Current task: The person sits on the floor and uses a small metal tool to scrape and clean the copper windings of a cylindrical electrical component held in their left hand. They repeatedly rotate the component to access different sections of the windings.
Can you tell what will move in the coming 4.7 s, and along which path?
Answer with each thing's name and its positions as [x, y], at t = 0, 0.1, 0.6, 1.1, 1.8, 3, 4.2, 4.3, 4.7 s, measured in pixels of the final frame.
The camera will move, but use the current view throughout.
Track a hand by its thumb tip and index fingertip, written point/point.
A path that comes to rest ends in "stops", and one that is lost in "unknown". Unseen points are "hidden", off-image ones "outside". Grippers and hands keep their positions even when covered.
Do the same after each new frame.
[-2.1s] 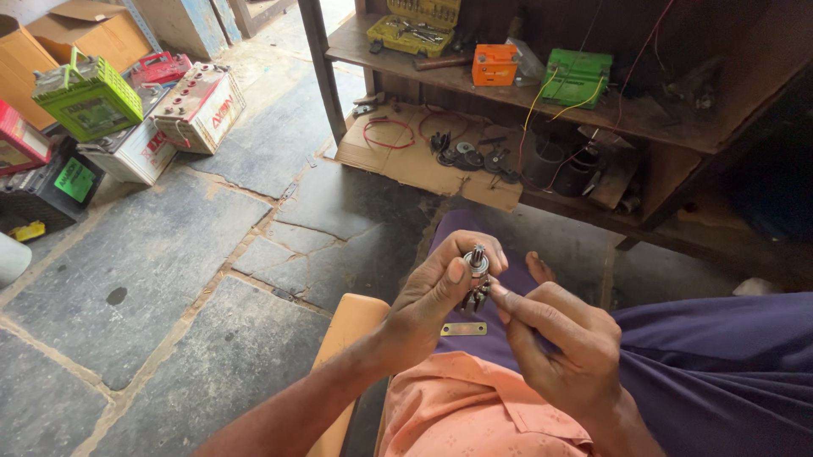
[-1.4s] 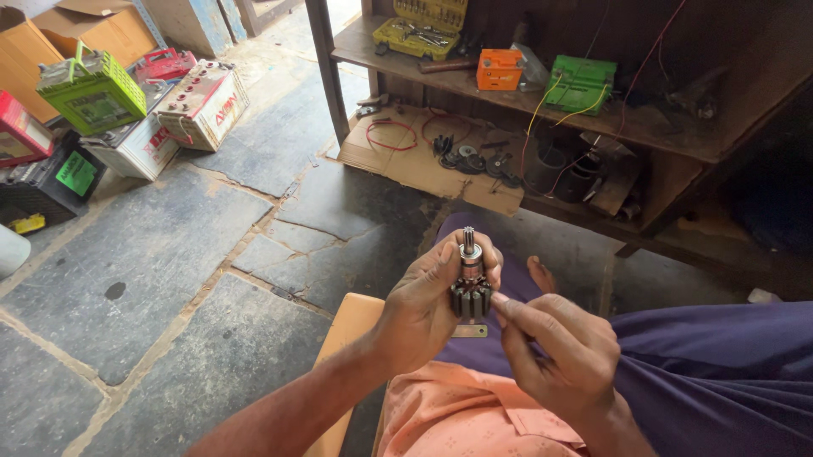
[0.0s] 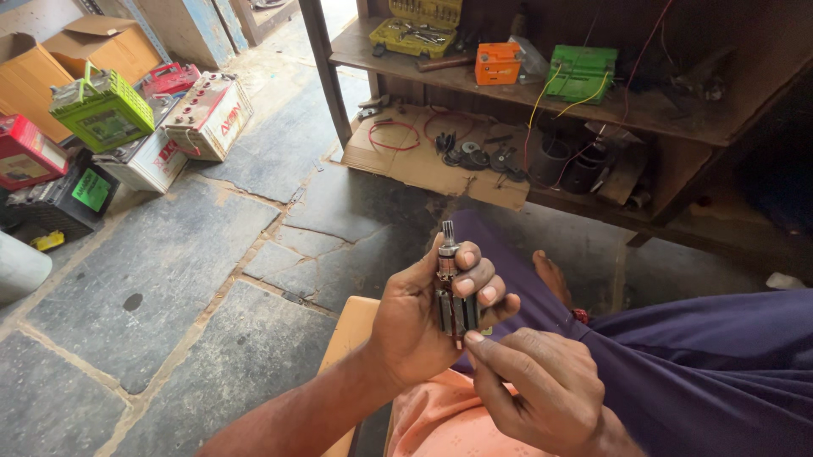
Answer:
cylindrical motor armature: [453, 292] [454, 292] [482, 303] [473, 298] [445, 266] [472, 273] [493, 280] [494, 282] [495, 273]
reddish copper wire bundle: [579, 315] [579, 315] hidden hidden hidden hidden hidden hidden [554, 320]
left hand: [434, 231]/[458, 264] [428, 229]/[459, 267] [461, 249]/[503, 288] [443, 243]/[481, 282] [414, 226]/[448, 235] [487, 242]/[486, 245] [509, 320]/[512, 228] [511, 323]/[513, 231] [502, 295]/[519, 245]
right hand: [477, 346]/[476, 334] [483, 339]/[486, 332] [520, 307]/[538, 298] [510, 308]/[517, 288] [477, 304]/[480, 291] [500, 296]/[500, 282] [517, 278]/[526, 270] stops

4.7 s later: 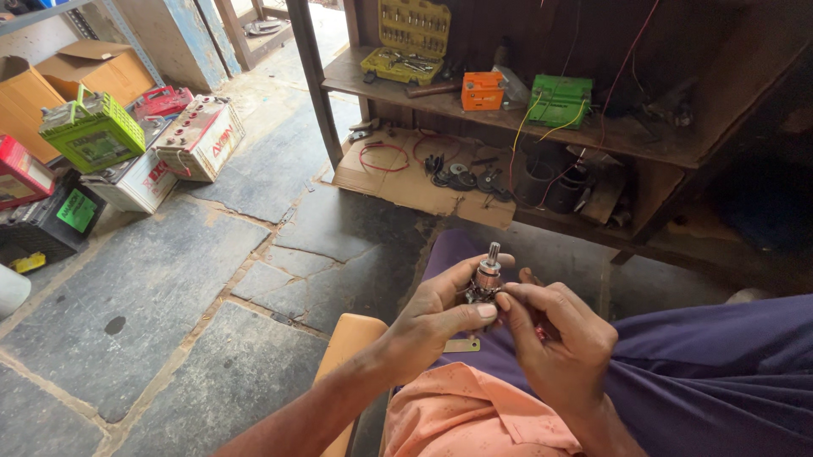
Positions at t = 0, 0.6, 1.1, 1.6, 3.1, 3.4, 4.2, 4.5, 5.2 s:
cylindrical motor armature: [484, 289] [470, 301] [480, 293] [484, 295] [442, 284] [445, 291] [461, 309] [466, 322] [481, 300]
reddish copper wire bundle: [540, 334] [525, 343] [514, 351] [521, 353] hidden hidden hidden [523, 344] [505, 331]
left hand: [490, 310]/[506, 262] [469, 277]/[491, 285] [476, 295]/[503, 260] [479, 308]/[503, 273] [431, 240]/[438, 255] [438, 244]/[442, 260] [448, 245]/[462, 289] [457, 254]/[468, 293] [500, 299]/[493, 272]
right hand: [505, 293]/[512, 285] [500, 302]/[503, 291] [512, 304]/[512, 293] [524, 305]/[526, 291] [473, 331]/[466, 317] [472, 333]/[465, 326] [469, 332]/[469, 315] [474, 318]/[479, 304] [503, 304]/[508, 296]

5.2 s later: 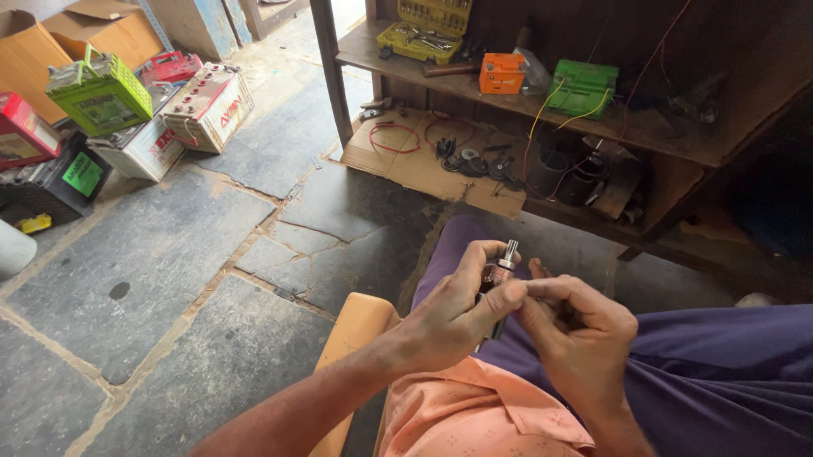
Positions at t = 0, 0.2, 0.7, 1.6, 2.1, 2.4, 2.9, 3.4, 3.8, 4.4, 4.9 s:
cylindrical motor armature: [495, 287] [502, 290] [482, 272] [335, 130] hidden hidden hidden hidden hidden [448, 225] [216, 163]
reddish copper wire bundle: [518, 319] [513, 315] [503, 307] [488, 264] [481, 246] [538, 253] [667, 121] [681, 128] [693, 128] [586, 291] [574, 208]
left hand: [517, 286]/[508, 259] [519, 297]/[525, 250] [480, 269]/[522, 235] [307, 97]/[347, 48] unknown
right hand: [517, 292]/[523, 284] [521, 298]/[526, 283] [554, 259]/[537, 234] [512, 268]/[506, 236] [459, 260]/[454, 252] [535, 261]/[506, 251] [694, 122]/[670, 132] [699, 119]/[686, 127] [682, 128]/[670, 118] [537, 278]/[512, 275] [537, 273]/[550, 258]

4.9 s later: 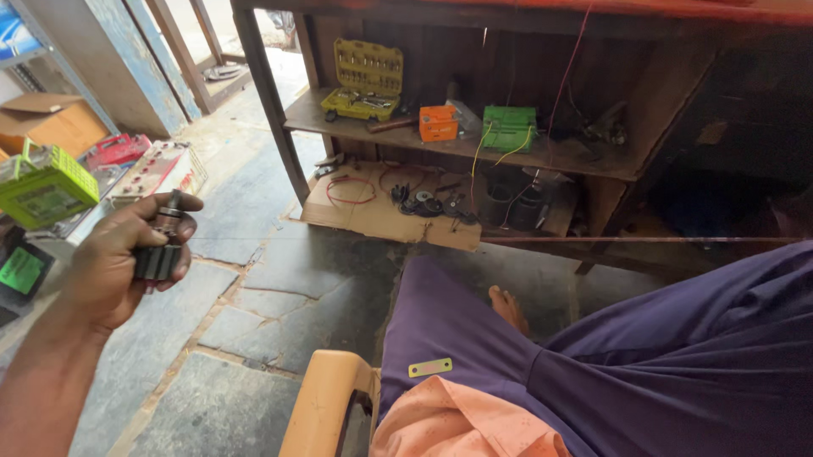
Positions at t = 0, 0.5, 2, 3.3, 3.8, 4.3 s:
cylindrical motor armature: [160, 246] [162, 253] [482, 337] [511, 352] [500, 358] [474, 301]
reddish copper wire bundle: [508, 239] [508, 321] hidden hidden hidden hidden
left hand: [164, 239]/[200, 211] [161, 245]/[192, 219] [477, 349]/[515, 300] [510, 397]/[538, 342] [492, 387]/[523, 351] [463, 318]/[464, 246]
right hand: [493, 303]/[502, 287] [480, 310]/[488, 289] [528, 371]/[529, 291] [551, 339]/[571, 328] [537, 352]/[551, 341] [519, 372]/[521, 345]

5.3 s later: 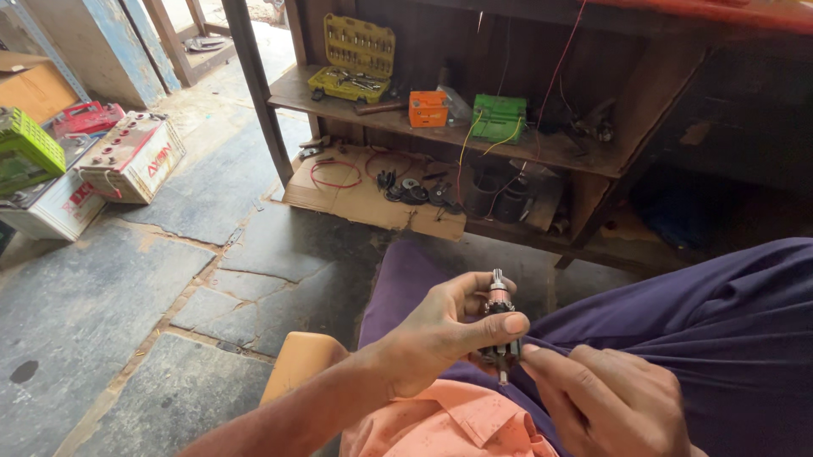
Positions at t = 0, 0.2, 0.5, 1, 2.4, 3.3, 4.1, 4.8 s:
cylindrical motor armature: [500, 328] [500, 332] [510, 341] [516, 340] [492, 305] [497, 322] [506, 334] [517, 337]
left hand: [513, 318]/[513, 291] [513, 314]/[515, 300] [521, 333]/[529, 305] [531, 388]/[553, 290] [482, 320]/[490, 246] [509, 311]/[511, 286] [517, 328]/[528, 299] [531, 378]/[551, 289]
right hand: [530, 364]/[537, 344] [534, 349]/[543, 332] [541, 340]/[547, 326] [538, 348]/[544, 336] [537, 347]/[536, 321] [534, 374]/[530, 351] [532, 346]/[538, 332] [541, 345]/[552, 339]

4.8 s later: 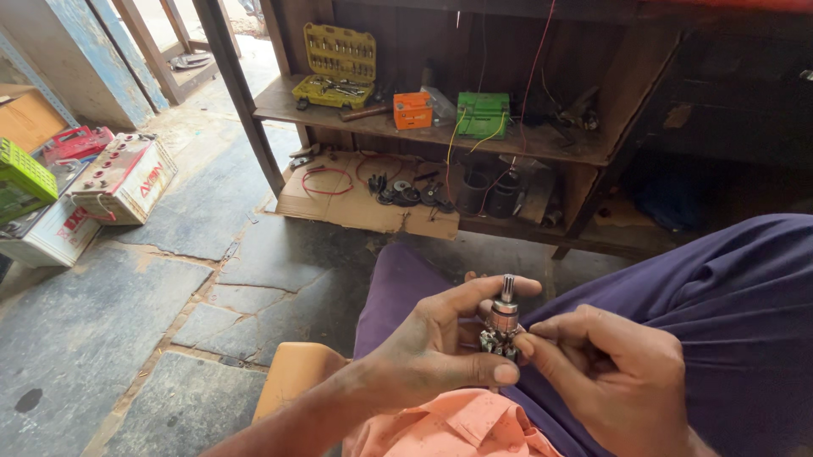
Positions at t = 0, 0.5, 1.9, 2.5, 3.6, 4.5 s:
cylindrical motor armature: [500, 335] [502, 346] [470, 293] [483, 322] [495, 330] [504, 334]
left hand: [515, 376]/[533, 285] [500, 380]/[526, 318] [463, 282]/[475, 247] [491, 302]/[500, 293] [513, 377]/[524, 282] [519, 374]/[524, 296]
right hand: [526, 342]/[537, 335] [538, 334]/[541, 322] [504, 368]/[499, 349] [511, 344]/[516, 325] [521, 331]/[536, 322] [536, 332]/[545, 319]

